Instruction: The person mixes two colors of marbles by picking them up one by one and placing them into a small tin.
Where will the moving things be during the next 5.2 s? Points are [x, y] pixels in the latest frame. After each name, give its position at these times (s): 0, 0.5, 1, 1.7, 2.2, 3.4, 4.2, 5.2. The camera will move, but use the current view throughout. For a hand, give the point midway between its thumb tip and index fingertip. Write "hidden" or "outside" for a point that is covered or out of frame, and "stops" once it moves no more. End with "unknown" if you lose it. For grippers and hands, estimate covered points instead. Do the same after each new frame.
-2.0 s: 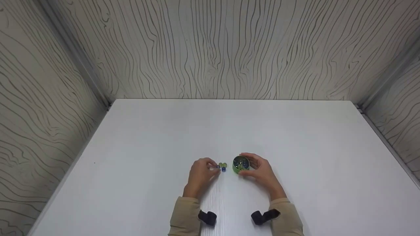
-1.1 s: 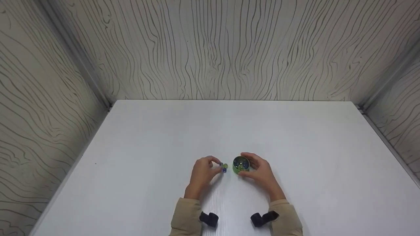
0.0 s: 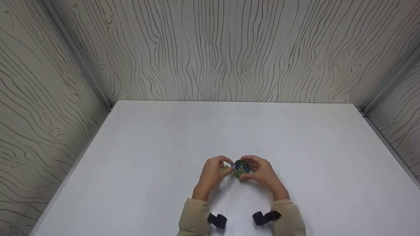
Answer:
left hand: [238, 172] [239, 174] [243, 174] [244, 174] [241, 171] [231, 168] [227, 170] [227, 171]

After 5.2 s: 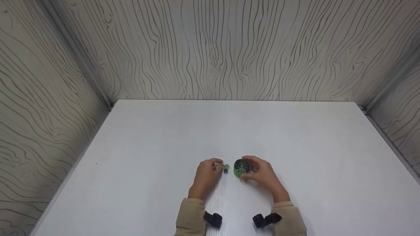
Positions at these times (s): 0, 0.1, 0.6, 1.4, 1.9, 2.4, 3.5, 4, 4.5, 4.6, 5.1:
light green glass marble: [222, 166] [222, 166] [222, 166] [222, 164] [221, 164] [223, 162] [224, 160] [226, 160] [229, 160] [230, 161] [233, 162]
left hand: [228, 170] [228, 170] [228, 171] [227, 169] [226, 169] [229, 168] [231, 166] [232, 166] [235, 167] [236, 167] [240, 168]

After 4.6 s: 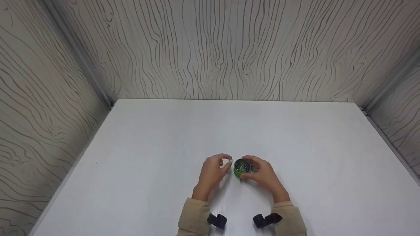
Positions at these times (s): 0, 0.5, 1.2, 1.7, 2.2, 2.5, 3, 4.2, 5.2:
light green glass marble: [230, 161] [234, 161] [238, 162] [238, 163] [240, 165] hidden hidden hidden hidden
left hand: [236, 167] [240, 167] [244, 168] [244, 169] [244, 171] [243, 170] [241, 168] [231, 170] [230, 176]

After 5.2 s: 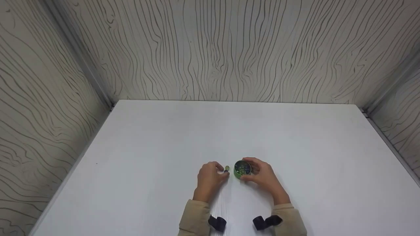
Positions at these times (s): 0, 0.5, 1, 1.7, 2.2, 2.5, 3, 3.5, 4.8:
blue glass marble: [226, 172] [227, 171] [226, 171] [226, 169] [227, 168] [228, 167] [230, 165] [232, 165] [237, 166]
left hand: [230, 178] [231, 179] [231, 178] [231, 177] [232, 175] [233, 174] [234, 172] [236, 172] [243, 173]

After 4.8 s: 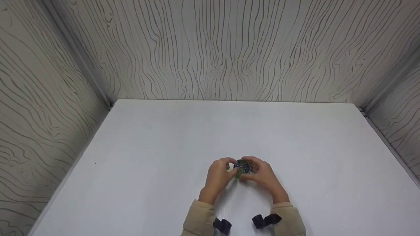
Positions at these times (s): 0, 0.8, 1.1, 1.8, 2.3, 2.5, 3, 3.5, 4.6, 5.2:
left hand: [242, 172] [244, 174] [243, 173] [241, 172] [238, 170] [237, 169] [234, 168] [233, 170] stops

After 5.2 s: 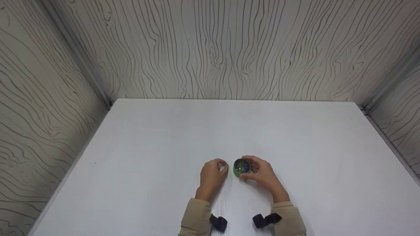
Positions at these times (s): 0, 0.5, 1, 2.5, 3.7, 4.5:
light green glass marble: [226, 166] [227, 166] [228, 164] [230, 162] [236, 162] [239, 164]
left hand: [232, 171] [232, 171] [232, 170] [236, 167] [241, 169] [244, 171]

